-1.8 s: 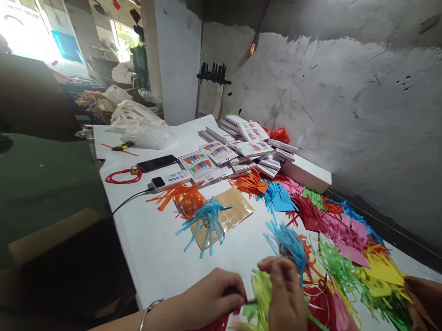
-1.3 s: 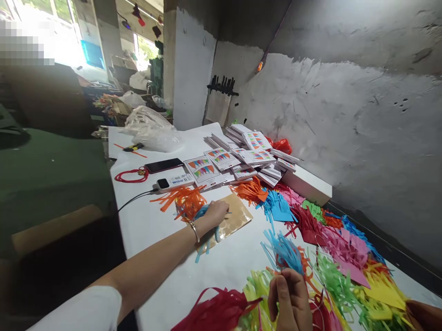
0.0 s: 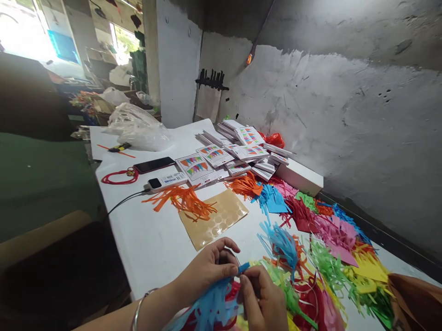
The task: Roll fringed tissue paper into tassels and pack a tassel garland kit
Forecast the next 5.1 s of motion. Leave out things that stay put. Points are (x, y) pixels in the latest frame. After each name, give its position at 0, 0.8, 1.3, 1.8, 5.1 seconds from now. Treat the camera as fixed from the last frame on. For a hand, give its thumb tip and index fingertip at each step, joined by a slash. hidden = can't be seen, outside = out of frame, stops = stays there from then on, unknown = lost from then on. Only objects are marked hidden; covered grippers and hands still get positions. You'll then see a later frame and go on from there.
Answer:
light blue paper tassel: (213, 303) (222, 215) stops
orange paper tassel: (184, 201) (184, 201) (193, 208) (225, 298) (230, 239)
multicolored tassel garland: (276, 290) hidden hidden hidden (264, 271)
left hand: (242, 268)/(237, 254) (229, 221)/(231, 220) (213, 188)/(212, 190) (241, 260)/(240, 261) (264, 241)/(261, 242)

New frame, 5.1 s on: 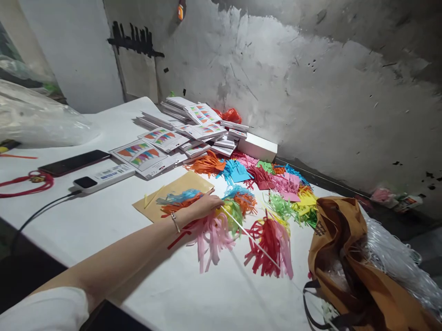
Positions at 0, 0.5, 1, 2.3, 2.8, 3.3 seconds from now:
long white string: (254, 242) (261, 248) (299, 311) (279, 305) (277, 256) (276, 292)
left hand: (226, 205)/(225, 208) (228, 200)/(226, 198) (270, 276)/(286, 267) (246, 239)/(243, 245) (175, 175)/(176, 171) (207, 192)/(209, 187)

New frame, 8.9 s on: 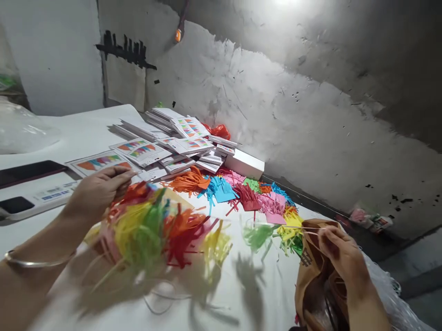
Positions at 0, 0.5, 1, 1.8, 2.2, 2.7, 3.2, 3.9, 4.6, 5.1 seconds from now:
multicolored tassel garland: (155, 230) (181, 263) (190, 281) (221, 286) (209, 274) (215, 236) (213, 246) (214, 259) (182, 315) (156, 219)
long white string: (269, 228) (255, 266) (281, 254) (113, 289) (108, 288) (160, 293) (133, 283) (263, 273) (248, 276) (261, 239)
left hand: (142, 170)/(133, 175) (215, 223)/(218, 214) (219, 251)/(218, 259) (166, 227)/(164, 233) (169, 204)/(169, 212) (202, 177)/(197, 188) (205, 320)/(204, 326) (231, 258)/(227, 266) (234, 246)/(223, 252) (177, 165)/(173, 169)
right hand: (309, 230)/(308, 237) (286, 252)/(285, 256) (364, 255)/(360, 260) (268, 247)/(265, 254) (260, 245)/(259, 254) (253, 208)/(253, 215) (211, 287)/(212, 301) (252, 285)/(244, 295) (252, 265)/(249, 272) (326, 290)/(328, 281)

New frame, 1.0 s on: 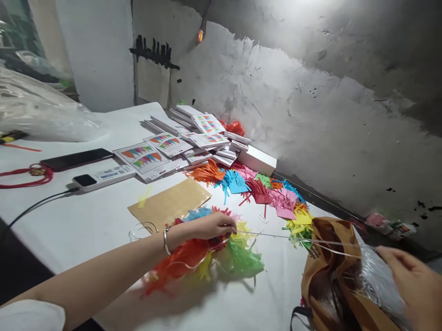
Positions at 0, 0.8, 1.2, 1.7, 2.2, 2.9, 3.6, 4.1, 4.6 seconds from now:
multicolored tassel garland: (211, 252) (238, 256) (228, 245) (232, 218) (229, 227) (231, 236) (210, 268) (185, 199) (189, 226)
long white string: (290, 239) (159, 244) (157, 243) (191, 255) (168, 246) (273, 253) (262, 248) (273, 223) (255, 258)
left hand: (236, 230)/(234, 237) (196, 203)/(193, 209) (199, 186)/(196, 194) (223, 167)/(218, 176) (224, 281)/(223, 285) (246, 235)/(243, 241) (250, 224)/(241, 228) (202, 155)/(199, 159) (221, 200)/(221, 205)
right hand: (372, 247)/(369, 253) (279, 231)/(275, 238) (272, 227)/(270, 237) (266, 196)/(265, 204) (228, 258)/(228, 272) (264, 260)/(256, 269) (265, 240)/(262, 246) (331, 273)/(334, 267) (254, 219)/(254, 210)

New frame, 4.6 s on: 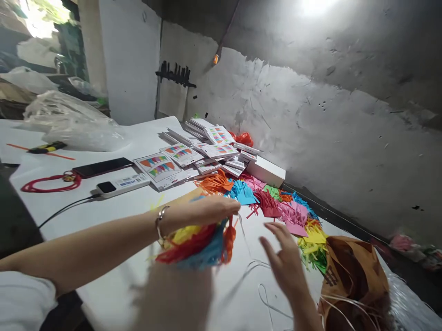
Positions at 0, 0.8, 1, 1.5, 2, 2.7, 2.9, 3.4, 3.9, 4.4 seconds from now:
multicolored tassel garland: (199, 239) (211, 285) (218, 284) (228, 294) (232, 304) (223, 308) (223, 314) (218, 322) (221, 311) (222, 311)
long white string: (266, 280) (304, 293) (307, 299) (310, 303) (313, 303) (313, 304) (314, 303) (312, 306) (311, 303) (309, 301)
left hand: (231, 212)/(231, 218) (253, 246)/(253, 254) (254, 270)/(262, 225) (237, 294)/(257, 231) (242, 298)/(260, 262) (248, 302)/(251, 241) (245, 307)/(250, 261) (240, 315)/(246, 249) (247, 307)/(252, 241) (244, 301)/(236, 240)
right hand: (266, 236)/(264, 225) (225, 267)/(231, 246) (239, 258)/(237, 266) (237, 269)/(241, 282) (241, 254)/(247, 274) (235, 256)/(238, 273) (233, 258)/(241, 279) (228, 283)/(238, 280) (235, 257)/(239, 273) (233, 259)/(239, 276)

